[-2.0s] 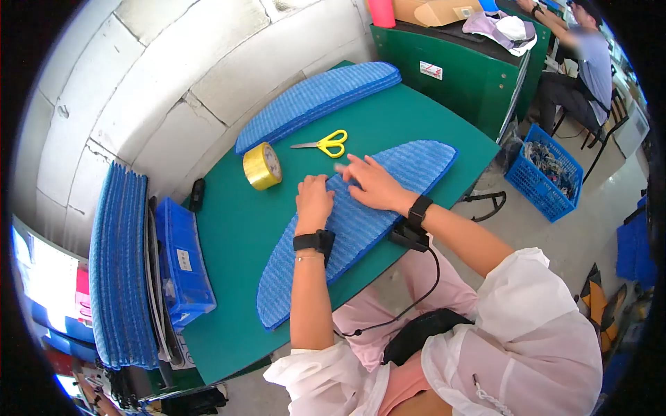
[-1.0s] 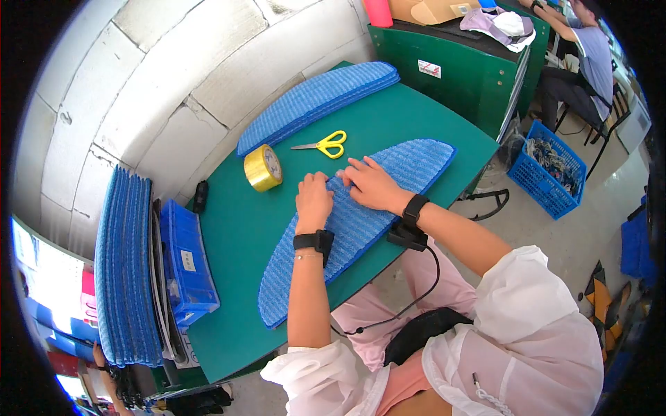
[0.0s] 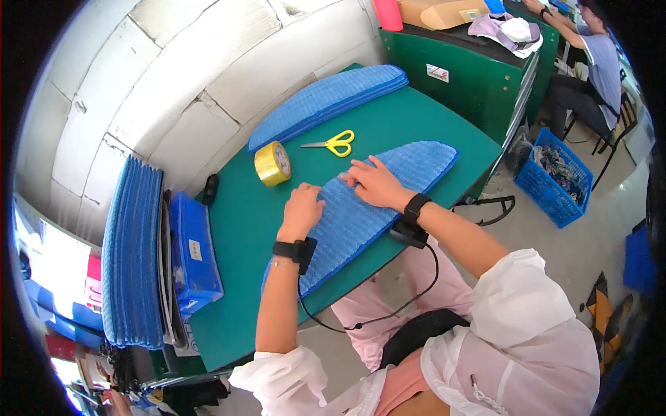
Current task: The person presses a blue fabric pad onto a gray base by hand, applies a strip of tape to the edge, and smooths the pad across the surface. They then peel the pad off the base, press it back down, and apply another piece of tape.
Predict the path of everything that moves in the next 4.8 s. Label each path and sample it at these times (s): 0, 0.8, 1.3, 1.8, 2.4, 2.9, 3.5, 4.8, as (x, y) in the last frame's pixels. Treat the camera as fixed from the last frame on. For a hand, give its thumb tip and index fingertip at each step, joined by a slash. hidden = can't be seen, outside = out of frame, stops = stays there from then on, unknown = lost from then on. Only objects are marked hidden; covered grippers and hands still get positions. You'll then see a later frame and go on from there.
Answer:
small piece of clear tape: (342, 176) hidden hidden hidden hidden hidden (351, 184) (368, 175)
left hand: (322, 205)/(318, 189) (329, 218)/(323, 198) (329, 219)/(322, 199) (328, 219)/(322, 198) (329, 219)/(322, 199) (329, 219)/(323, 198) (328, 219)/(322, 198) (286, 275)/(287, 256)
right hand: (357, 187)/(350, 183) (340, 191)/(341, 190) (354, 192)/(352, 192) (354, 179)/(355, 178) (347, 187)/(352, 184) (375, 186)/(370, 186) (372, 194)/(361, 190) (388, 188)/(382, 180)

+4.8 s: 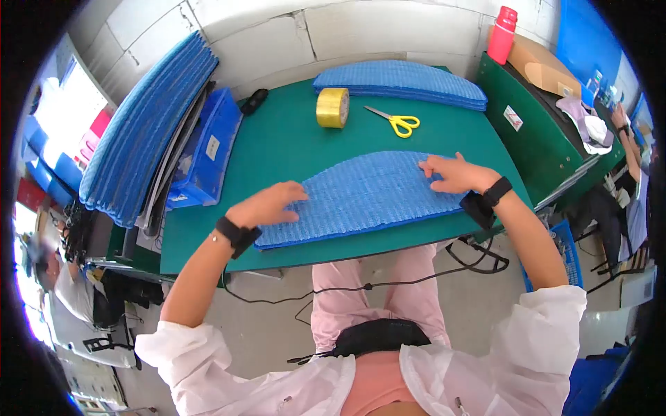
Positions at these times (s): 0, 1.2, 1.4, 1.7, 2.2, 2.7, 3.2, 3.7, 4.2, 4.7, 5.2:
small piece of clear tape: (421, 164) (308, 181) (303, 167) (301, 186) (288, 177) (287, 194) (276, 203) (264, 215) (259, 228) (255, 240) (276, 224)
left hand: (296, 213)/(308, 196) (276, 229)/(282, 218) (275, 232)/(282, 222) (275, 231)/(281, 221) (268, 235)/(274, 227) (258, 236)/(258, 232) (258, 235)/(257, 233) stops
right hand: (433, 185)/(431, 176) (323, 212)/(318, 196) (320, 207)/(316, 196) (315, 217)/(312, 200) (308, 209)/(309, 201) (306, 219)/(299, 206) (294, 222)/(286, 212) (285, 229)/(271, 220) (280, 244)/(262, 231) (277, 259)/(263, 243) (293, 256)/(283, 238)

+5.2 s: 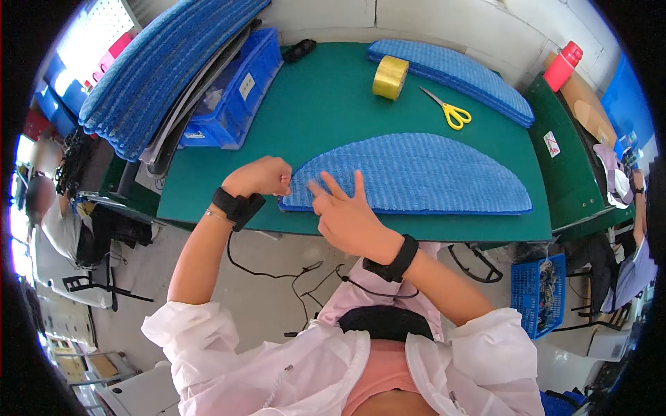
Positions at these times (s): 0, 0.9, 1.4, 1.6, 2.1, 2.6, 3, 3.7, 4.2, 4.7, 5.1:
small piece of clear tape: (312, 186) (326, 188) (340, 185) (341, 186) (353, 186) (366, 186) (366, 186) (389, 179) (390, 183) (392, 188) (399, 189)
left hand: (285, 193)/(279, 188) (303, 196)/(302, 189) (315, 202)/(313, 191) (319, 200)/(316, 191) (325, 201)/(322, 192) (341, 200)/(334, 194) (351, 200)/(347, 193) (363, 202)/(357, 195) (373, 200)/(366, 194) (379, 199)/(374, 194) (385, 197)/(379, 190)
right hand: (324, 226)/(317, 203) (334, 225)/(332, 209) (344, 224)/(344, 213) (345, 224)/(345, 215) (351, 225)/(353, 215) (360, 227)/(364, 216) (364, 225)/(367, 215) (379, 222)/(384, 214) (386, 226)/(389, 219) (391, 226)/(395, 219) (393, 225)/(398, 218)

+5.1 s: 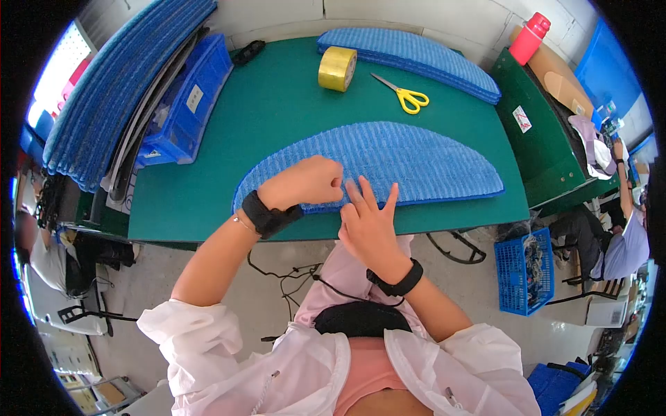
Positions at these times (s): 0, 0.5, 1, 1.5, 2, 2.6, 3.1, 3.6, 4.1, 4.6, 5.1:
small piece of clear tape: (350, 185) (358, 185) (371, 182) (374, 184) (389, 181) (396, 182) (410, 179) (426, 171) (420, 180) (430, 182) (448, 173)
left hand: (335, 195)/(329, 188) (340, 197)/(335, 190) (351, 196)/(345, 188) (357, 197)/(352, 191) (364, 200)/(358, 192) (373, 195)/(369, 188) (382, 193)/(377, 187) (395, 194)/(389, 189) (407, 193)/(402, 188) (410, 192)/(405, 188) (418, 192)/(413, 187)
right hand: (348, 223)/(350, 215) (356, 221)/(361, 214) (364, 221)/(370, 213) (373, 219)/(382, 212) (380, 219)/(390, 211) (387, 220)/(400, 213) (399, 217)/(413, 210) (408, 214)/(419, 205) (418, 213)/(431, 207) (425, 220)/(437, 211) (438, 214)/(452, 201)

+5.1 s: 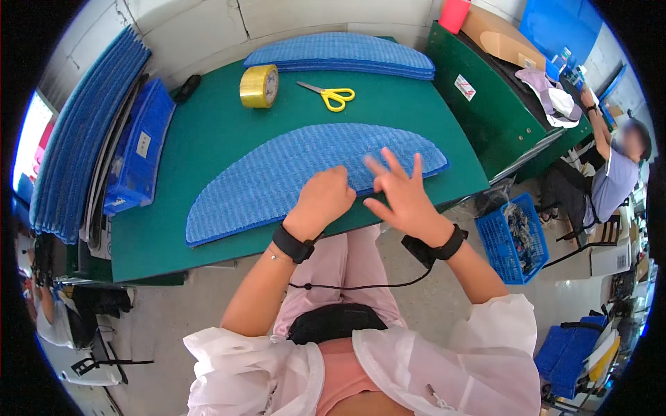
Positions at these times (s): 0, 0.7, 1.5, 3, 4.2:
small piece of clear tape: (369, 161) (375, 167) (387, 164) (430, 155) (437, 136)
left hand: (345, 188)/(340, 184) (357, 186)/(352, 180) (369, 174)/(367, 174) (375, 175)/(372, 178) (381, 192)/(373, 178)
right hand: (369, 205)/(380, 188) (377, 210)/(385, 195) (383, 205)/(397, 197) (434, 177)/(441, 176) (447, 151)/(434, 139)

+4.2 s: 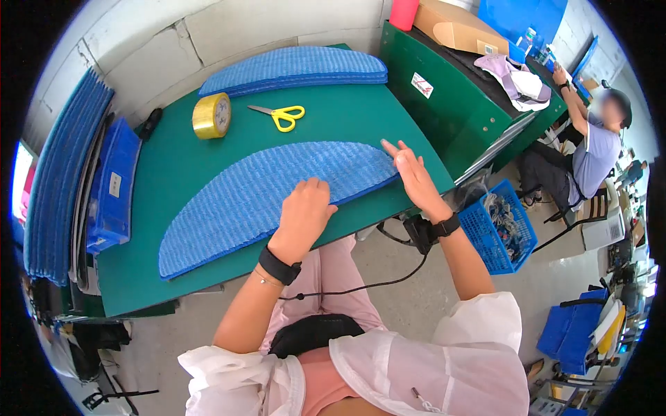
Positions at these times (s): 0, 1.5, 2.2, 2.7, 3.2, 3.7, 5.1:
small piece of clear tape: (385, 144) (355, 154) (349, 159) (335, 163) (328, 163) (321, 165) (305, 177)
left hand: (332, 210)/(322, 197) (301, 224)/(291, 190) unknown
right hand: (396, 159)/(384, 147) (364, 167)/(364, 163) (352, 182)/(352, 168) (345, 179)/(341, 170) (341, 174)/(330, 164) (332, 175)/(323, 168) (309, 194)/(309, 179)

